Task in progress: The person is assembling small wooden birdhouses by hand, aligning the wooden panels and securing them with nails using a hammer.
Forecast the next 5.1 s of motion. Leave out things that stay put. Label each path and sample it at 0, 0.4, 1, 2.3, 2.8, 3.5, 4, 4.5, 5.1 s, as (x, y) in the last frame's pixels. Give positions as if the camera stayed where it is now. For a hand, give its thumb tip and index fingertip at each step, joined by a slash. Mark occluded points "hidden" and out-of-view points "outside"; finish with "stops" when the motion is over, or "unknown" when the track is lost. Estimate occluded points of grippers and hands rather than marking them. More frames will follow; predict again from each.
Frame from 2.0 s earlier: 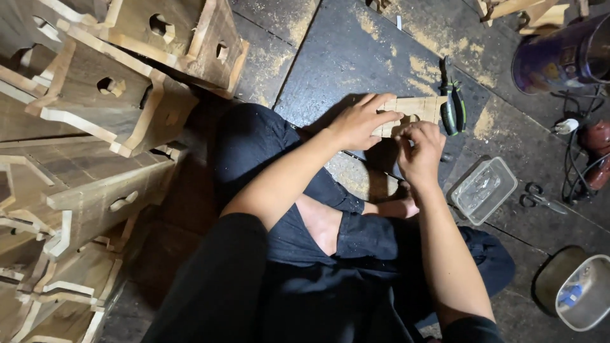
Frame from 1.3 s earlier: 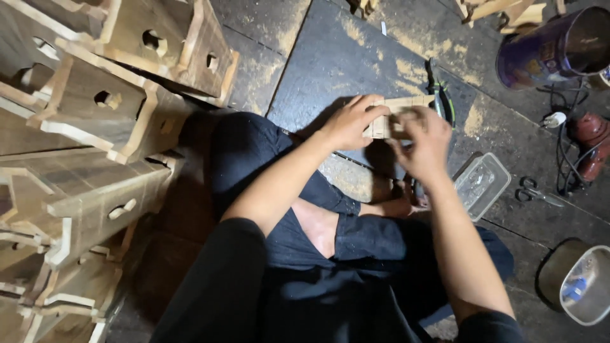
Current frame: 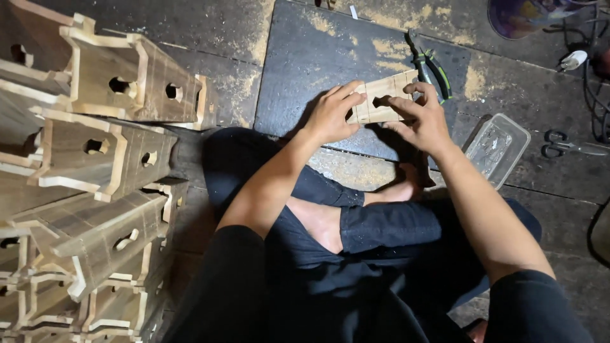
claw hammer with red and black handle: (425, 167) (425, 142) (388, 135) (415, 147) (377, 141) (420, 164) (428, 162) stops
left hand: (358, 127)/(363, 101) (358, 126)/(363, 99) (354, 117)/(360, 99) (355, 124)/(360, 99) (357, 122)/(360, 98) (350, 136)/(364, 102) (357, 131)/(358, 110) (353, 140)/(360, 85) (353, 141)/(359, 89)
right hand: (384, 122)/(391, 97) (414, 160)/(431, 142) (388, 151)/(393, 134) (404, 152)/(409, 139) (390, 149)/(388, 137) (424, 172)/(418, 154) (458, 153)/(471, 149) (474, 143)/(476, 143) (488, 147)/(489, 144)

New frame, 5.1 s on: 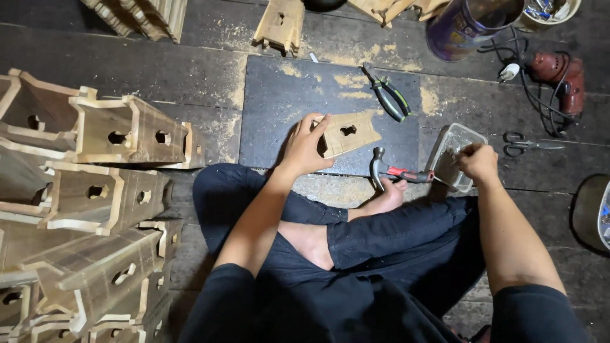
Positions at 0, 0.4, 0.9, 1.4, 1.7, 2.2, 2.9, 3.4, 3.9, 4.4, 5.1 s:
claw hammer with red and black handle: (396, 172) (396, 172) (396, 172) (396, 172) (396, 172) (396, 172) (396, 172) (398, 170) (406, 163) (385, 143) (411, 146)
left hand: (331, 164)/(329, 119) (333, 164)/(332, 118) (333, 163)/(334, 117) (335, 163)/(335, 117) (334, 164)/(335, 117) (334, 164)/(334, 119) (330, 162)/(333, 119) (330, 159)/(336, 125) stops
right hand: (459, 156)/(459, 153) (371, 143)/(369, 141) (344, 147)/(348, 148) (348, 142)/(341, 143) (343, 147)/(343, 146) (338, 154)/(336, 143) (339, 156)/(331, 127) (382, 174)/(386, 150) (399, 165)/(398, 170) (385, 155)/(383, 144) (401, 159)/(405, 152)

